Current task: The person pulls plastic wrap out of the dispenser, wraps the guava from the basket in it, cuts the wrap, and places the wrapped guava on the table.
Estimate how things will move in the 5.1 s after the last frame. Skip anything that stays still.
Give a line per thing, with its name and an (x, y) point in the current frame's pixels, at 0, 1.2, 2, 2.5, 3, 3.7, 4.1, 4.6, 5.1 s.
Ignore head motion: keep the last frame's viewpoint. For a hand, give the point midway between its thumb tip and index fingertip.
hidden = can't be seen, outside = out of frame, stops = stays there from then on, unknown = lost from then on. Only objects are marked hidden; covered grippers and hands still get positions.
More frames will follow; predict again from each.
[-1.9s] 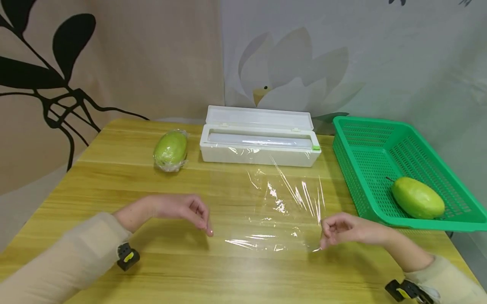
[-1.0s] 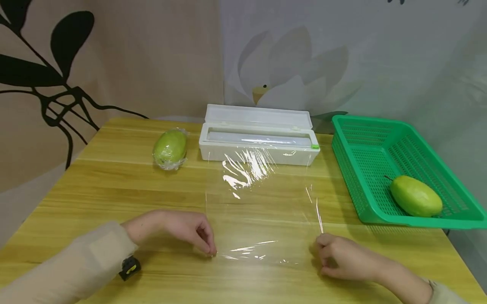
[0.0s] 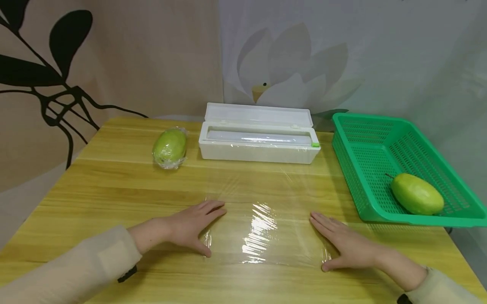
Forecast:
green guava with stem: (417, 194) (417, 194) (417, 194) (413, 192) (404, 187) (404, 168) (388, 160) (354, 159) (305, 175)
right hand: (309, 241) (377, 195) (416, 176) (408, 185) (402, 176) (404, 157) (391, 151) (357, 150) (303, 164)

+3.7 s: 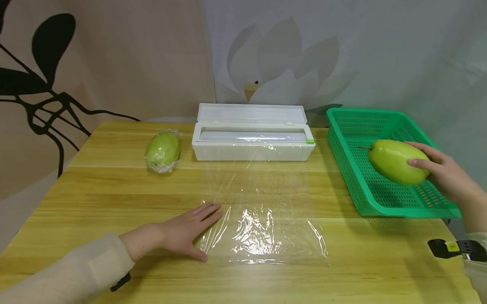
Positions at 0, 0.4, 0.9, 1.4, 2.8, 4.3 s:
green guava with stem: (399, 162) (383, 155) (347, 156) (299, 174) (256, 200) (254, 206)
right hand: (399, 151) (385, 145) (351, 146) (298, 162) (254, 192) (271, 198)

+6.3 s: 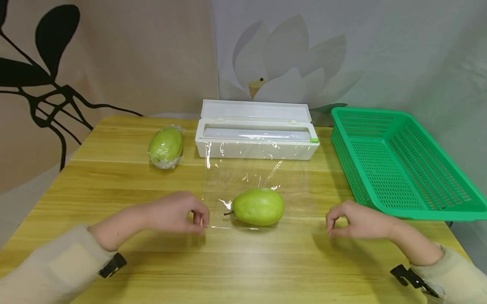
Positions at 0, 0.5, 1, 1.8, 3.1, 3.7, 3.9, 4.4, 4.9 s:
green guava with stem: (259, 206) (259, 206) (259, 206) (256, 183) (254, 180) (256, 177) (256, 175) (256, 169) (258, 166)
clear plastic wrap sheet: (262, 197) (262, 190) (260, 185) (258, 176) (255, 173) (257, 171) (258, 170) (257, 165) (259, 162)
left hand: (198, 232) (203, 215) (203, 196) (207, 171) (213, 157) (242, 177) (242, 176) (243, 170) (241, 165)
right hand: (324, 236) (323, 219) (319, 203) (307, 180) (264, 182) (264, 178) (264, 177) (264, 171) (264, 168)

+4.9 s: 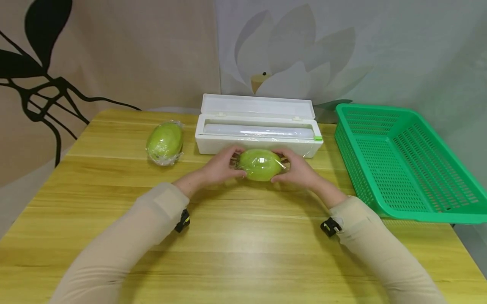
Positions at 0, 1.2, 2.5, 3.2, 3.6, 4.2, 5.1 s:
right hand: (266, 166) (266, 161) (269, 161) (290, 145) (268, 166) (266, 161) (262, 166)

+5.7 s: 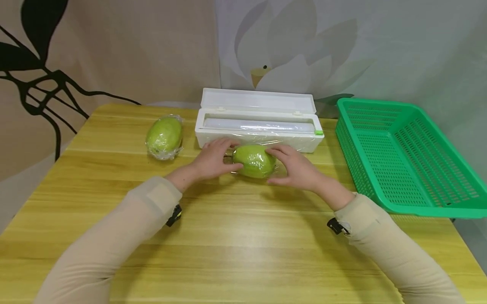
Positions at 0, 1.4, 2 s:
clear plastic wrap sheet: (257, 156) (266, 161) (266, 161)
left hand: (237, 155) (241, 144) (284, 129)
right hand: (262, 165) (290, 138) (310, 133)

